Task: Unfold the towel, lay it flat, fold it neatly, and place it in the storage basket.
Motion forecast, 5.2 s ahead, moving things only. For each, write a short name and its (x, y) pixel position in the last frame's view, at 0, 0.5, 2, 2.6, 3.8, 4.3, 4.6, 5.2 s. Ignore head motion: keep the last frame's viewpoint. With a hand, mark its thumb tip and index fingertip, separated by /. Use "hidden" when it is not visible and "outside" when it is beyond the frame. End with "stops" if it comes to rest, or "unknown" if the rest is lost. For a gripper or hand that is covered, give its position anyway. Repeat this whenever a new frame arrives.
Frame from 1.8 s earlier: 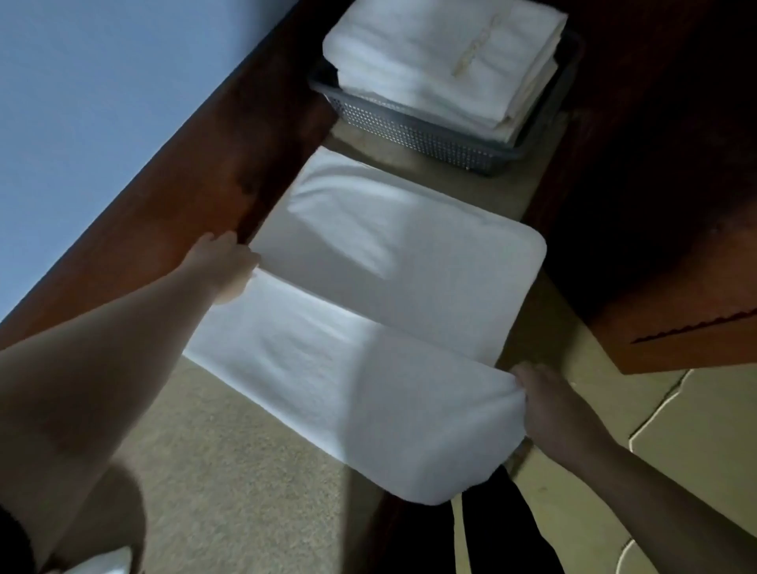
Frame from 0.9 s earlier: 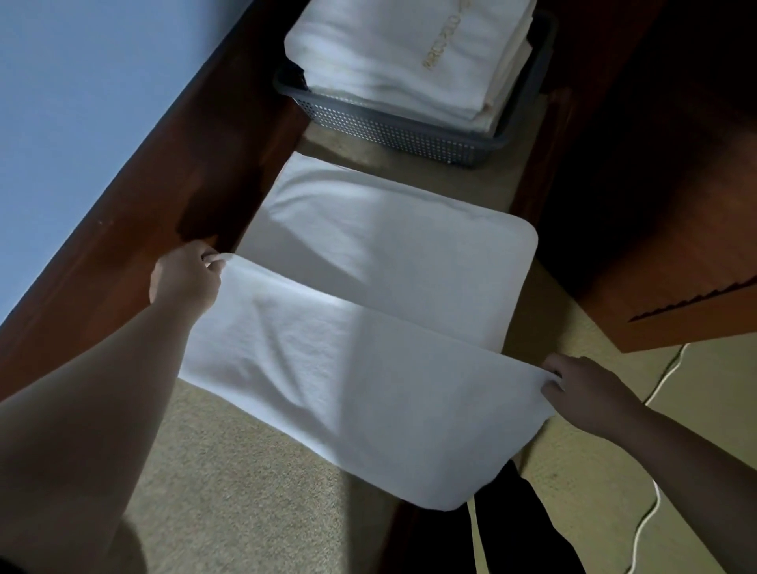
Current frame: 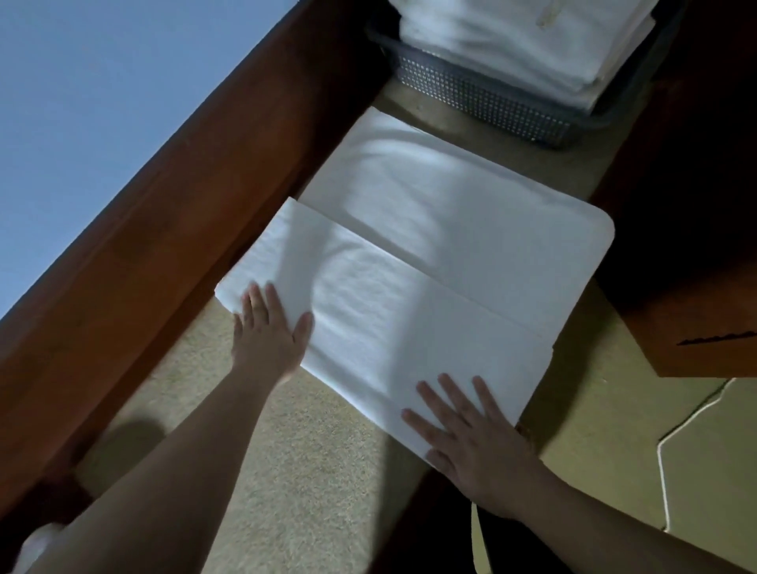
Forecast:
white towel with gold hotel lettering: (408, 290) (416, 289) (436, 281) (446, 284) (438, 276) (410, 320) (406, 323) (400, 329)
left hand: (306, 313)/(263, 286) (351, 275)/(379, 244) (314, 203)/(309, 202) (379, 187)/(387, 160) (378, 165)/(387, 160) unknown
right hand: (430, 453)/(414, 405) (497, 335)/(501, 306) (535, 322)/(552, 328) (583, 258)/(591, 237) (586, 280)/(623, 274) (555, 426)/(551, 388) unknown

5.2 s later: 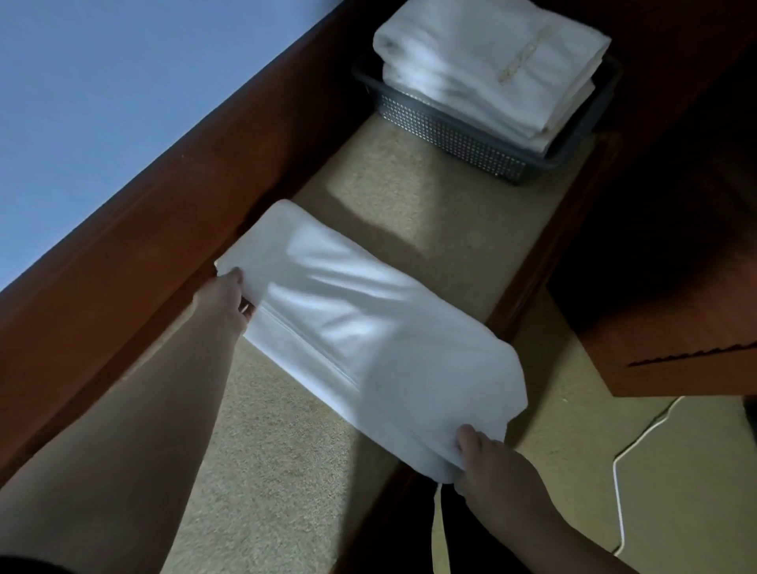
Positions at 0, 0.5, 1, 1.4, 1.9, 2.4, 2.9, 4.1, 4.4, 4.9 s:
white towel with gold hotel lettering: (373, 337) (373, 342) (365, 337) (357, 337) (363, 340) (364, 337) (359, 334) (366, 339) (372, 338) (387, 351)
right hand: (462, 498)/(460, 461) (477, 500)/(457, 451) (473, 506)/(438, 452) (474, 393)/(449, 365) (413, 348)/(391, 316) (301, 315)/(287, 276) (261, 307)/(251, 255) (433, 360)/(409, 320) (533, 381)/(536, 355) (515, 383)/(506, 376)

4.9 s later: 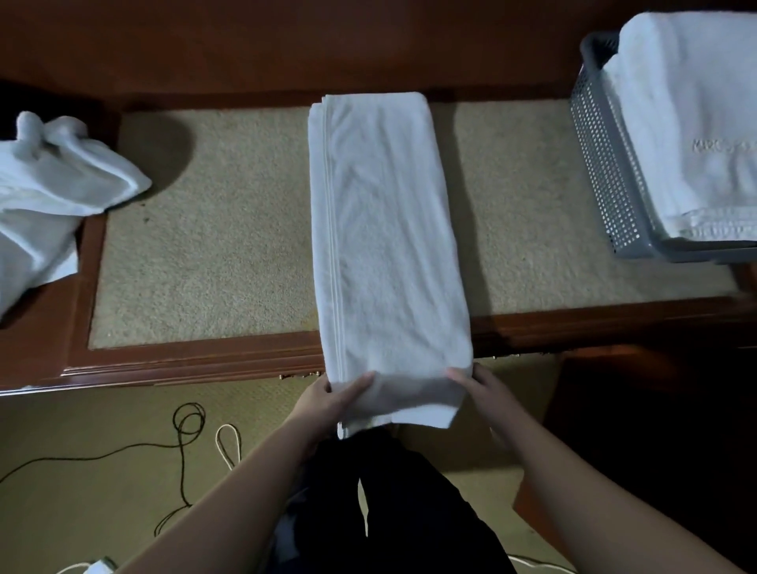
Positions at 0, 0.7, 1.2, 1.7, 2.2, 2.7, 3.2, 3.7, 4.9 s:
white towel with gold hotel lettering: (386, 254) (394, 291) (402, 255) (383, 203) (386, 179) (379, 191) (383, 172) (385, 181) (380, 164)
left hand: (376, 371)/(351, 388) (360, 450)/(367, 435) (333, 354)/(350, 352) (317, 270)/(317, 267) (336, 136)/(328, 147) (329, 101)/(319, 115) (364, 100)/(345, 81) (369, 122)/(350, 95) (342, 257)/(360, 197)
right hand: (445, 366)/(445, 363) (476, 411)/(464, 410) (518, 338)/(498, 321) (461, 254)/(462, 237) (434, 133)/(438, 139) (415, 93)/(417, 111) (403, 106)/(411, 84) (387, 123)/(397, 97) (444, 249)/(423, 212)

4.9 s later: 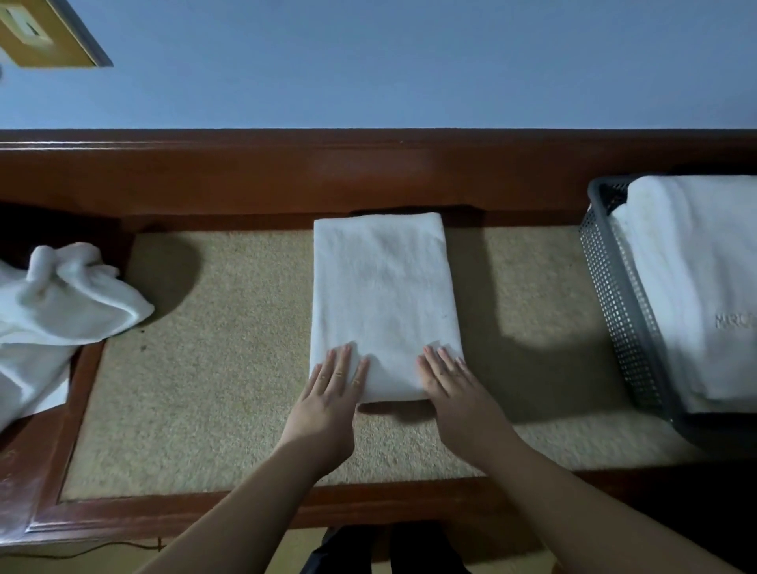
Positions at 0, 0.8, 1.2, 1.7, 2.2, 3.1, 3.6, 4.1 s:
white towel with gold hotel lettering: (383, 308) (417, 319) (457, 437) (417, 363) (411, 369) (498, 360) outside outside
left hand: (339, 407)/(360, 348) (348, 347)/(360, 306) (363, 344)/(382, 316) (364, 277)/(365, 264) (364, 291)/(340, 298) (431, 294)/(421, 320) outside outside/(724, 292)
right hand: (447, 401)/(427, 357) (494, 357)/(482, 327) (570, 357)/(529, 309) (474, 271)/(461, 254) (459, 291)/(469, 288) (576, 302)/(573, 324) outside outside

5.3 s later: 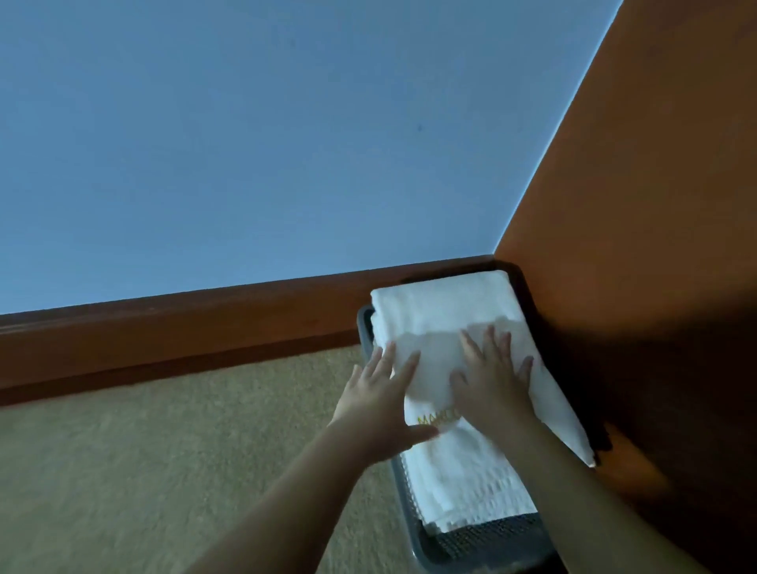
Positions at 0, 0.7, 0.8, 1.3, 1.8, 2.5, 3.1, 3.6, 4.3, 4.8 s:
white towel with gold hotel lettering: (467, 385) hidden hidden hidden hidden hidden hidden hidden (425, 479) (425, 479)
left hand: (442, 424)/(413, 341) outside outside outside outside outside unknown
right hand: (454, 366)/(466, 326) outside outside outside outside outside unknown

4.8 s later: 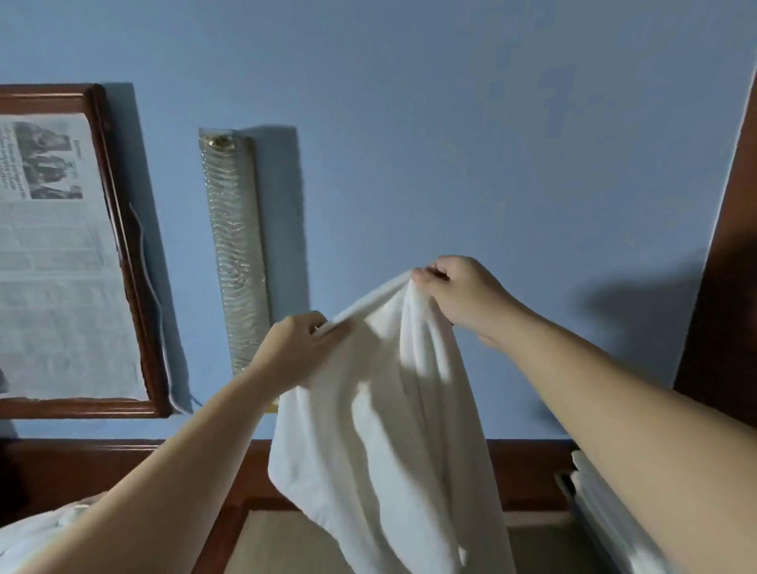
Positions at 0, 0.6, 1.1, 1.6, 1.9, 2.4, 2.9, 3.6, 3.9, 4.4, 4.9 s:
white towel: (390, 438) (438, 431) (496, 483) (456, 477) (460, 460) (499, 445) (484, 448) (471, 496) (462, 514) (492, 522) (552, 528)
left hand: (348, 323)/(320, 347) (414, 467)/(397, 412) (457, 365)/(447, 384) (442, 302)/(443, 300) (438, 307)/(441, 315) (486, 355)/(469, 366) (448, 280)/(437, 298) (314, 388)/(316, 392) (290, 395)/(299, 406) (499, 371)/(475, 364) (512, 368)/(500, 367)
right hand: (417, 271)/(440, 291) (458, 224)/(468, 253) (547, 305)/(556, 323) (445, 393)/(468, 381) (484, 332)/(488, 355) (504, 275)/(512, 292) (548, 298)/(551, 316) (592, 302)/(596, 315) (574, 321)/(578, 340) (509, 330)/(518, 346) (519, 355)/(549, 368)

